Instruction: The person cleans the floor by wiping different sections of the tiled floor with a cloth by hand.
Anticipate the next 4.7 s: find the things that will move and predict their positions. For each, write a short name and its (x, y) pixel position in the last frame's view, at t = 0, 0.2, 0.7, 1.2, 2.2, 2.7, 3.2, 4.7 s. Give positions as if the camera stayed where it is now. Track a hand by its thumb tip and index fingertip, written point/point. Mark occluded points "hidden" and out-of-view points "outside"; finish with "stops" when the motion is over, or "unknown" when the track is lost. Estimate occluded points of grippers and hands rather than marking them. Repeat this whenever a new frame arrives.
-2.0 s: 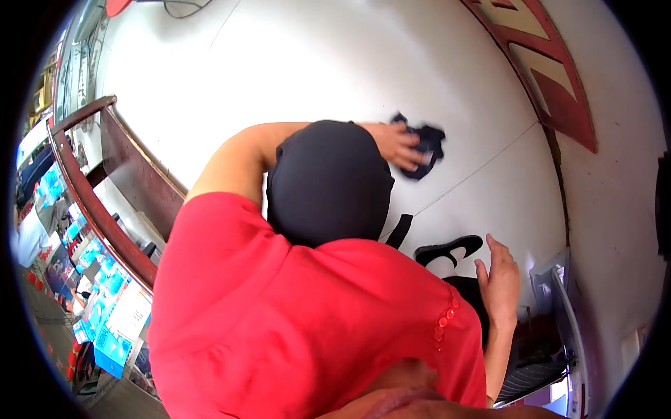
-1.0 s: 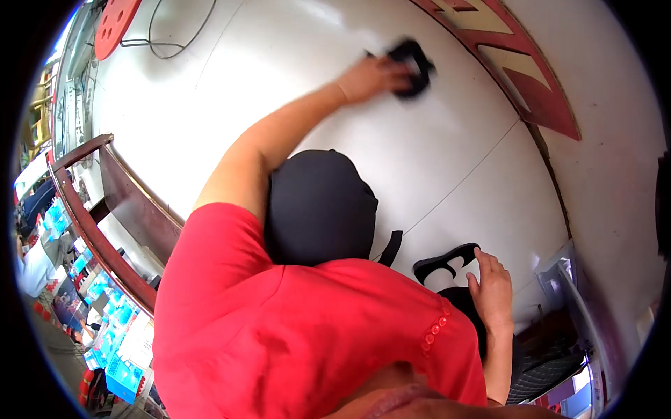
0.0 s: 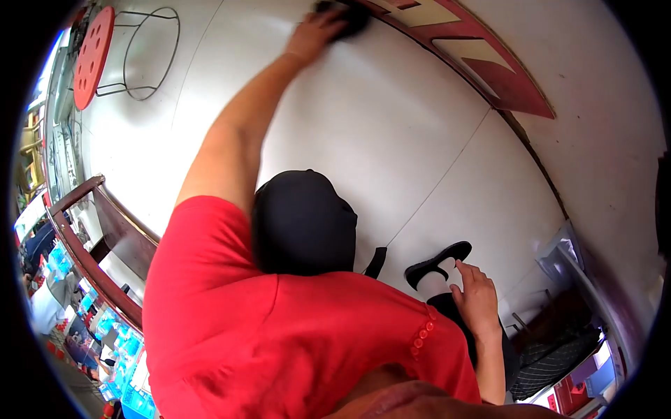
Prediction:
dark blue cloth: (346, 18) (231, 18) (263, 42) (258, 251) (248, 223) (243, 206) hidden (157, 117)
left hand: (340, 36)/(361, 28) (235, 14)/(232, 5) (253, 70)/(263, 54) (261, 268)/(263, 254) unknown

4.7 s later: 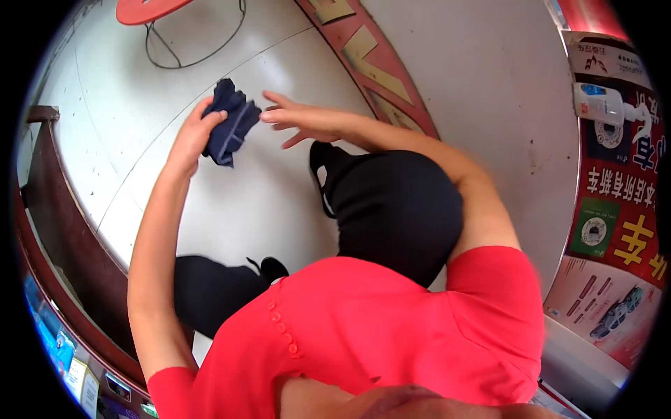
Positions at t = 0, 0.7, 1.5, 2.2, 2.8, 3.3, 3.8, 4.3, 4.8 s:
dark blue cloth: (231, 123) (245, 75) (260, 37) (257, 5) (232, 51) (245, 144) (257, 42) (270, 28) (331, 97)
left hand: (224, 111)/(221, 99) (202, 188)/(185, 166) (206, 216)/(189, 187) (202, 219)/(190, 187) (198, 218)/(189, 188) stops
right hand: (264, 124)/(268, 105) (360, 151)/(363, 127) (267, 45)/(260, 32) (266, 11)/(255, 1) (248, 50)/(233, 49) (266, 129)/(250, 135) (270, 62)/(257, 47) (282, 42)/(270, 33) (334, 100)/(335, 79)

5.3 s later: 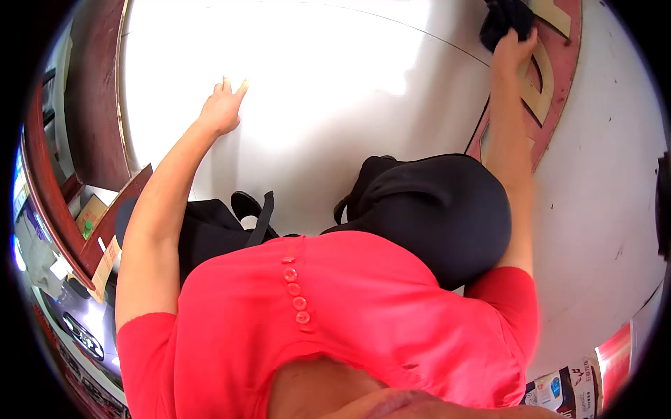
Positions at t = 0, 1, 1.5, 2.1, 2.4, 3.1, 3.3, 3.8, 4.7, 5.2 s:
dark blue cloth: (505, 21) (300, 72) (215, 126) (281, 73) (233, 137) (182, 237) (205, 274) (198, 260) (177, 228) (168, 204)

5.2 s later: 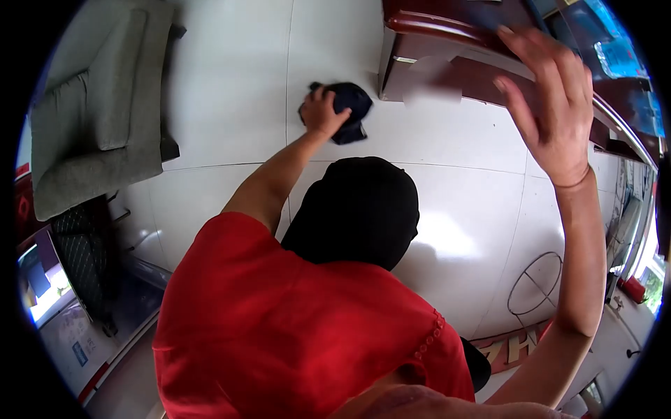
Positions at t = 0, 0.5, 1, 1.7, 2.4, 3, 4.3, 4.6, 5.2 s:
dark blue cloth: (342, 109) (269, 59) (300, 50) (303, 48) (297, 106) (309, 90) (325, 121) (297, 54) (334, 125)
left hand: (345, 111)/(329, 95) (262, 62)/(234, 59) (310, 55)/(288, 40) (305, 48)/(288, 38) (288, 114)/(280, 95) (305, 101)/(303, 79) (319, 136)/(332, 115) (294, 62)/(285, 45) (334, 143)/(335, 122)
right hand: (511, 79)/(508, 36) (434, 44)/outside (434, 45)/outside (439, 43)/outside (441, 42)/outside (435, 40)/outside (433, 45)/outside (438, 44)/outside (415, 27)/outside

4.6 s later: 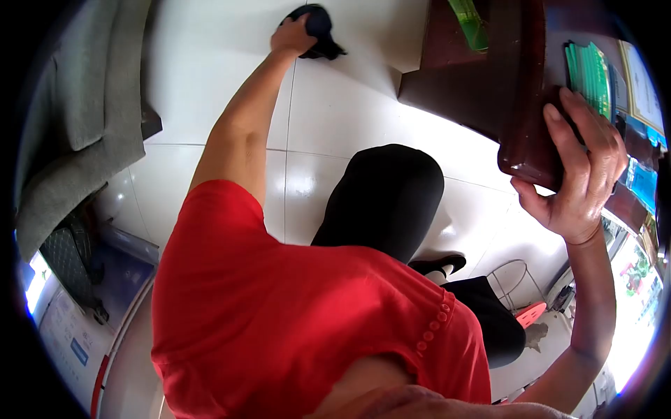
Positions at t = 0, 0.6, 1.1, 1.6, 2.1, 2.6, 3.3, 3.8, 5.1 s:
dark blue cloth: (313, 30) (347, 126) (395, 143) (356, 141) (467, 209) (447, 201) (520, 190) (459, 142) (523, 219)
left hand: (308, 40)/(300, 18) (345, 146)/(349, 122) (387, 148)/(392, 126) (346, 148)/(354, 124) (472, 206)/(464, 177) (520, 267)/(519, 251) (510, 351)/(513, 348) (530, 257)/(539, 258) (607, 216)/(619, 223)
right hand: (522, 168)/(546, 111) (515, 148)/(548, 105) (519, 135)/(557, 119) (545, 236)/(567, 228) (500, 212)/(507, 191) (442, 183)/(450, 154) (516, 188)/(524, 178) (450, 153)/(448, 136) (521, 230)/(526, 219)

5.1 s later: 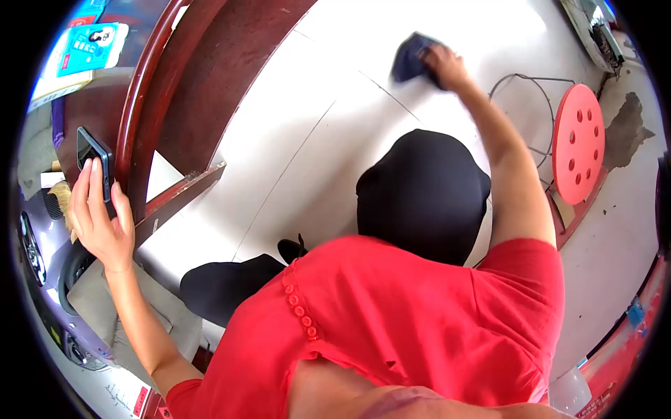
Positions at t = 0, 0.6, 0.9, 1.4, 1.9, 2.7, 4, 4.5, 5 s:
dark blue cloth: (417, 60) (451, 73) (466, 80) (368, 62) (322, 138) (480, 4) outside (383, 8) (379, 9)
left hand: (106, 184)/(94, 161) (131, 133)/(129, 101) (134, 131)/(129, 100) (135, 132)/(133, 99) (134, 136)/(132, 102) (133, 142)/(130, 115) (132, 142)/(135, 106) (129, 144)/(134, 113) (128, 146)/(132, 120)
right hand: (435, 69)/(420, 55) (448, 187)/(455, 168) (485, 92)/(480, 74) (391, 87)/(377, 77) (329, 147)/(312, 147) outside (375, 11)/(367, 3) (366, 13)/(368, 2) (368, 9)/outside

